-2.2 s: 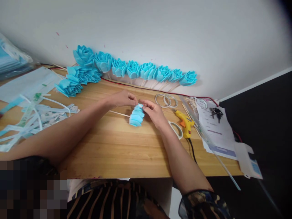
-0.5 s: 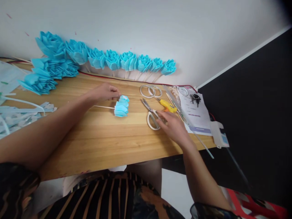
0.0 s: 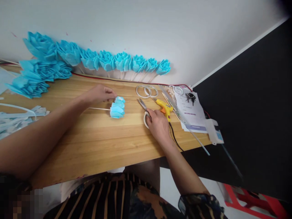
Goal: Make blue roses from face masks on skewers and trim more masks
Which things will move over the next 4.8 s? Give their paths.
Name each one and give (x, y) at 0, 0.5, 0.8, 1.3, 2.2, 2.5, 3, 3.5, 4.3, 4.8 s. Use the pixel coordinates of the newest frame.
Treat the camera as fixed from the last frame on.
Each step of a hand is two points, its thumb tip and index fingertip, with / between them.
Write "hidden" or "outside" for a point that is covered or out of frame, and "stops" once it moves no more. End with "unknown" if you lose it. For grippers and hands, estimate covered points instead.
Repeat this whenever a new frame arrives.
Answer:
yellow hot glue gun: (165, 109) (164, 107) (160, 111) (158, 113) (168, 113) stops
clear plastic sleeve with long glue stick: (180, 116) (180, 116) (180, 116) (180, 116) (176, 109) (177, 110) (182, 120) stops
right hand: (150, 116)/(147, 110) (165, 115)/(167, 107) (166, 119)/(169, 107) (161, 120)/(164, 108) (169, 103)/(172, 103) (173, 103)/(176, 103) (133, 100)/(130, 92) (121, 100)/(120, 91) (123, 101)/(121, 92) (123, 97)/(122, 100)

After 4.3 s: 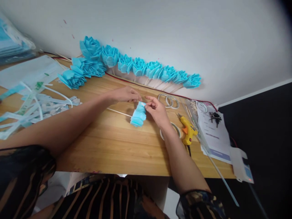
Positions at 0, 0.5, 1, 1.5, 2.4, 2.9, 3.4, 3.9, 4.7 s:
right hand: (145, 106)/(144, 97) (146, 103)/(145, 106) (142, 105)/(142, 110) (144, 106)/(142, 109) (146, 105)/(144, 106) (146, 105)/(145, 106) (144, 106)/(143, 107) stops

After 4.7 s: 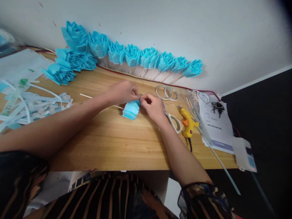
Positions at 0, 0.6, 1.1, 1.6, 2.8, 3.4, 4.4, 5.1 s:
left hand: (136, 98)/(136, 98) (135, 97)/(135, 97) (113, 82)/(112, 82) (33, 95)/(32, 101) (113, 103)/(110, 106) (113, 106)/(111, 110) (111, 104)/(111, 108) (110, 103)/(110, 107)
right hand: (140, 99)/(139, 101) (142, 98)/(140, 100) (142, 98)/(140, 99) (141, 98)/(139, 99) (142, 99)/(139, 100) (142, 99)/(141, 102) (140, 102)/(138, 103) (138, 102)/(132, 101)

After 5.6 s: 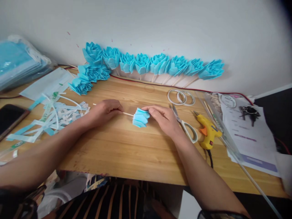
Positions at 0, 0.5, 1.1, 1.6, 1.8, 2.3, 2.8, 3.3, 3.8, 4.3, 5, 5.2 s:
blue mask rose on a skewer: (141, 118) (141, 117) (141, 117) (141, 114) (140, 116) (141, 117) (141, 121) (142, 116) (145, 114) (159, 110) (170, 85) (177, 100)
left hand: (122, 110)/(121, 114) (126, 111)/(123, 114) (125, 112)/(122, 114) (124, 111)/(123, 113) (127, 112)/(127, 110) (130, 108)/(139, 112) (130, 112)/(139, 116) (132, 114)/(130, 115) (136, 116)/(133, 120) (140, 112)/(141, 108) (141, 114)/(141, 114) (146, 124)/(145, 123)
right hand: (149, 109)/(140, 111) (146, 113)/(140, 114) (154, 107)/(145, 104) (153, 108)/(146, 106) (151, 109)/(144, 110) (149, 111)/(142, 113) (146, 110)/(143, 117) (173, 96)/(158, 100) (146, 142)/(174, 82) (152, 123)/(180, 78) (201, 103)/(183, 74) (188, 111)/(169, 77)

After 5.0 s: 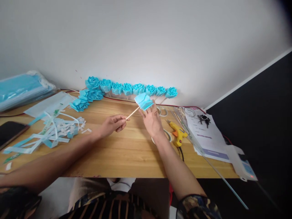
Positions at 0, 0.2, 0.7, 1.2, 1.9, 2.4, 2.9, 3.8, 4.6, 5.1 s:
blue mask rose on a skewer: (143, 102) (148, 110) (142, 117) (131, 115) (148, 108) (145, 108) (146, 113) (136, 115) (137, 117) (138, 118)
left hand: (127, 121)/(128, 122) (131, 128)/(131, 129) (125, 120)/(127, 108) (123, 122)/(129, 108) (125, 120)/(128, 118) (128, 125)/(128, 124) (129, 126)/(128, 127) (133, 114)/(134, 116) (138, 118)/(136, 119) (138, 119)/(136, 120)
right hand: (157, 110)/(151, 96) (150, 113)/(142, 97) (129, 126)/(140, 100) (123, 120)/(128, 105) (149, 107)/(144, 105) (143, 112)/(140, 103) (140, 118)/(141, 97) (130, 131)/(146, 95) (128, 133)/(142, 99) (129, 126)/(133, 110)

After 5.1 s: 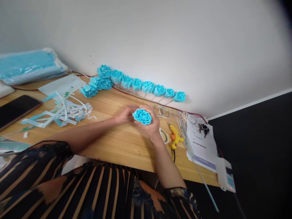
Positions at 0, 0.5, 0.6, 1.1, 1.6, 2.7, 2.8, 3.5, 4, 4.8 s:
blue mask rose on a skewer: (142, 116) (142, 110) (142, 112) (145, 113) (145, 112) (137, 113) (137, 115) (152, 108) (153, 111) (153, 112)
left hand: (142, 117)/(140, 116) (141, 113)/(140, 114) (141, 115)/(140, 115) (137, 109)/(139, 110) (134, 109)/(136, 110) (140, 118)/(140, 114) (141, 118)/(139, 116) (142, 110)/(139, 111) (143, 114)/(140, 115) (142, 112)/(140, 115)
right hand: (133, 122)/(139, 109) (133, 129)/(152, 98) (134, 128)/(154, 97) (139, 117)/(144, 106) (138, 115)/(144, 106) (135, 129)/(148, 99) (133, 127)/(145, 99) (146, 118)/(156, 98) (148, 113)/(150, 101) (144, 118)/(158, 97)

